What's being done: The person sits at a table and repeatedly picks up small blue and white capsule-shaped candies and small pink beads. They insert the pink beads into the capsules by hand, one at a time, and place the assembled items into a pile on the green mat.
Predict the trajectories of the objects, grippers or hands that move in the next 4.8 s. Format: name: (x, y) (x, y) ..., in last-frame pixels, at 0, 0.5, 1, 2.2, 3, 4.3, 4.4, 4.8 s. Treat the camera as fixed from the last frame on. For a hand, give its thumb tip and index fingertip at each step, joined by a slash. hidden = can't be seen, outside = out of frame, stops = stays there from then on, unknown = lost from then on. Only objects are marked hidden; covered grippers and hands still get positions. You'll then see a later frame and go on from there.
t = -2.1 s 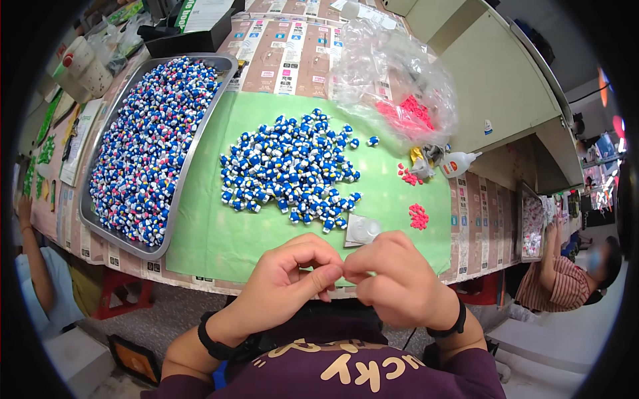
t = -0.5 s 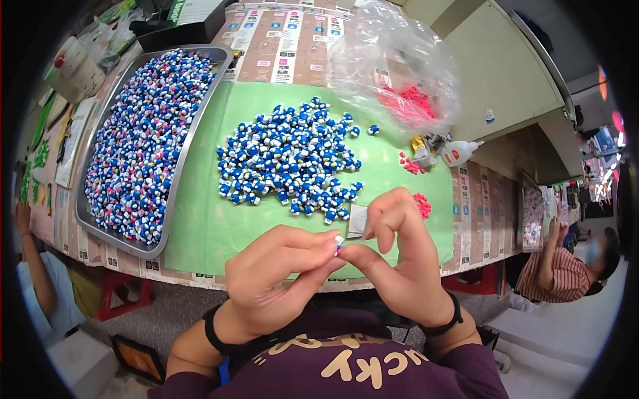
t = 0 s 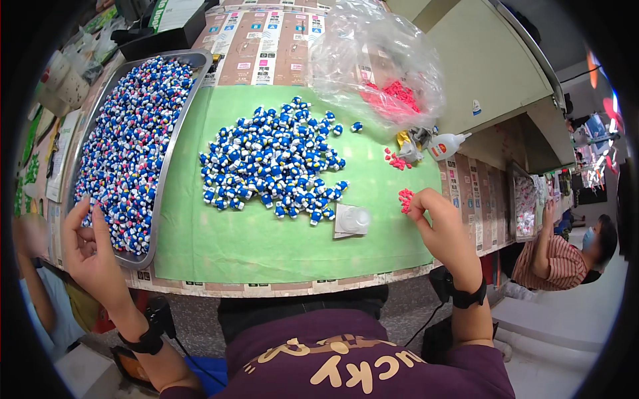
blue and white capsule toy: (316, 216) (310, 228) (305, 241) hidden (308, 238) (274, 246) (160, 214) hidden
small pink bead: hidden hidden hidden (354, 274) (369, 213) (271, 252) hidden hidden
left hand: (97, 214)/(88, 204) (315, 230)/(321, 214) (295, 238)/(309, 224) (343, 277)/(349, 275) (300, 248)/(307, 222) (262, 247)/(264, 231) (159, 222)/(156, 206) (149, 189)/(141, 165)
right hand: (418, 214)/(420, 211) (406, 212)/(407, 210) (400, 220)/(406, 218) (359, 279)/(387, 279) (381, 210)/(394, 210) (363, 232)/(391, 231) (418, 192)/(431, 190) (407, 195)/(410, 191)

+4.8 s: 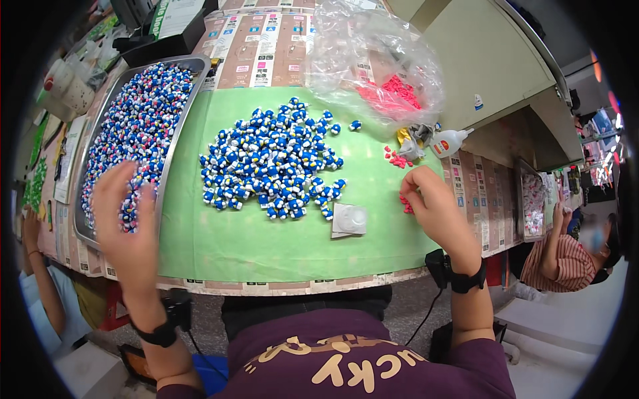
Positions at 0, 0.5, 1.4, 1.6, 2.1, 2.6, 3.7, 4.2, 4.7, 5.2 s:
blue and white capsule toy: hidden hidden hidden hidden (295, 220) (299, 254) (296, 244) (305, 242) (319, 236) (204, 221)
bunch of blue and white capsule toys: (329, 195) (330, 192) hidden hidden hidden hidden (259, 218) stops
small pink bead: hidden hidden hidden hidden hidden hidden (373, 217) (365, 222) (324, 239) hidden
left hand: (149, 191)/(141, 168) (321, 213)/(341, 189) (318, 211)/(326, 202) (303, 219)/(309, 210) (293, 226)/(297, 213) (301, 268)/(301, 236) (298, 255)/(307, 232) (301, 253)/(311, 229) (316, 253)/(315, 219) (203, 229)/(197, 221)
right hand: (410, 194)/(411, 189) (425, 206)/(427, 199) (405, 192)/(407, 188) (398, 193)/(401, 192) (399, 205)/(400, 201) (401, 211)/(407, 208) (389, 214)/(395, 213) (382, 221)/(392, 222) (334, 245)/(357, 254) (403, 204)/(427, 202)

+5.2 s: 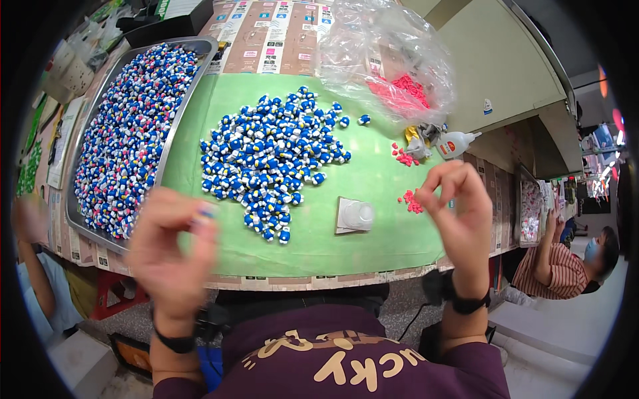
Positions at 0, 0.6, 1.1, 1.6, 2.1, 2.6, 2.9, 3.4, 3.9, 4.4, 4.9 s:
blue and white capsule toy: (284, 235) (279, 235) hidden hidden hidden (300, 233) (333, 229) (338, 238) hidden hidden hidden
small pink bead: hidden hidden hidden (344, 259) (360, 232) (372, 211) (362, 237) (339, 247) hidden hidden hidden
left hand: (204, 220)/(198, 212) (270, 248)/(274, 231) (294, 245)/(302, 232) (335, 265)/(343, 255) (326, 262)/(341, 250) (300, 247)/(309, 224) (327, 247)/(330, 220) (331, 257)/(329, 245) (110, 185)/(99, 176) (268, 247)/(274, 231) (327, 257)/(340, 240)
right hand: (412, 203)/(436, 203) (409, 201)/(410, 198) (405, 227)/(408, 221) (353, 264)/(376, 269) (368, 249)/(392, 248) (382, 212)/(402, 208) (370, 239)/(403, 238) (347, 247)/(379, 246) (417, 201)/(423, 198) (410, 199)/(413, 196) (382, 242)/(411, 245)

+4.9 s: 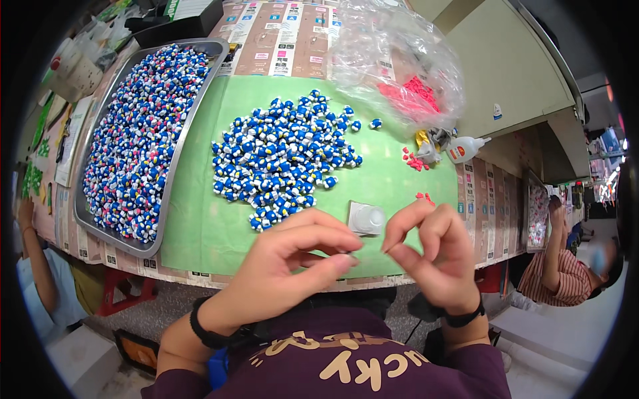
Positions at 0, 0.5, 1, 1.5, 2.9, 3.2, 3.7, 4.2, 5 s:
blue and white capsule toy: hidden hidden (284, 224) (344, 227) hidden hidden hidden hidden hidden
blue and white capsule toy: hidden hidden hidden hidden (268, 230) (274, 234) (302, 241) (335, 249) (325, 234)
small pink bead: (384, 251) (364, 263) (384, 214) (358, 237) hidden hidden hidden hidden hidden
small pink bead: hidden hidden hidden hidden hidden hidden (355, 255) (361, 247) (371, 234)
left hand: (338, 259)/(351, 243) (345, 266)/(356, 254) (283, 236)/(289, 208) (337, 247)/(337, 217) (268, 241)/(264, 222) (274, 242)/(275, 226) (346, 266)/(356, 252) (341, 269)/(350, 258) (318, 250)/(321, 228)
right hand: (392, 246)/(421, 249) (391, 257)/(400, 261) (403, 215)/(400, 214) (366, 239)/(397, 251) (417, 202)/(417, 198) (417, 211)/(425, 208) (365, 264)/(385, 277) (368, 265)/(387, 264) (387, 236)/(400, 232)

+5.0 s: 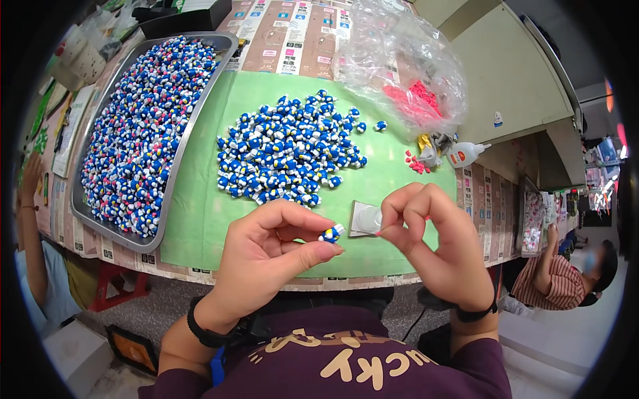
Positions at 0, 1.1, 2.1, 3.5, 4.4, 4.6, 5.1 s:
blue and white capsule toy: (332, 233) (108, 189) hidden hidden hidden hidden hidden
blue and white capsule toy: hidden hidden hidden (314, 243) (351, 245) (307, 256) hidden
small pink bead: hidden hidden (383, 249) (385, 215) (354, 252) hidden hidden
left hand: (324, 249)/(327, 227) (111, 203)/(101, 191) (325, 263)/(338, 249) (312, 257)/(321, 235) (345, 265)/(338, 252) (298, 259)/(292, 256) (222, 215)/(207, 187)
right hand: (392, 236)/(406, 232) (442, 195)/(448, 193) (387, 254)/(402, 255) (393, 214)/(409, 213) (353, 260)/(395, 264) (366, 233)/(397, 219) (381, 141)/(376, 126)

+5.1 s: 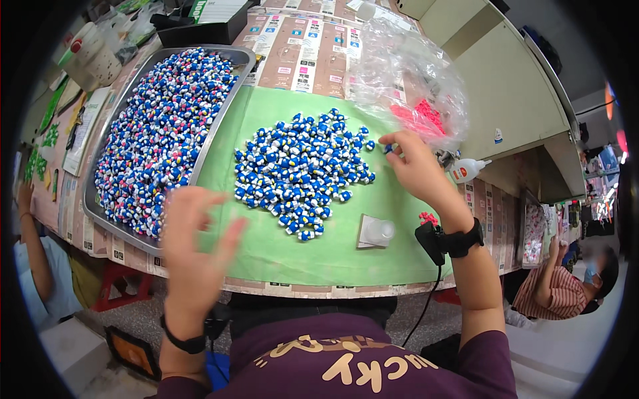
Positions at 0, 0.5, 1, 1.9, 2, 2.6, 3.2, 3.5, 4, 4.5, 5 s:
blue and white capsule toy: hidden hidden (292, 225) hidden hidden hidden (319, 247) (341, 240) (355, 250) (147, 198) hidden
small pink bead: hidden hidden hidden (364, 265) (364, 264) (378, 255) (394, 228) (385, 251) (359, 256) hidden hidden
left hand: (238, 224)/(226, 197) (300, 241)/(301, 222) (298, 232)/(290, 225) (356, 263)/(364, 254) (356, 263)/(362, 254) (351, 258)/(359, 245) (314, 248)/(327, 239) (335, 252)/(347, 228) (351, 265)/(359, 234) (152, 207)/(146, 189) (276, 242)/(277, 223)
right hand: (387, 158)/(383, 143) (362, 197)/(346, 181) (426, 213)/(428, 210) (379, 267)/(384, 271) (377, 267)/(385, 270) (388, 254)/(405, 256) (410, 229)/(410, 227) (388, 252)/(411, 253) (360, 261)/(390, 267) (449, 219)/(456, 218) (425, 222)/(430, 219)

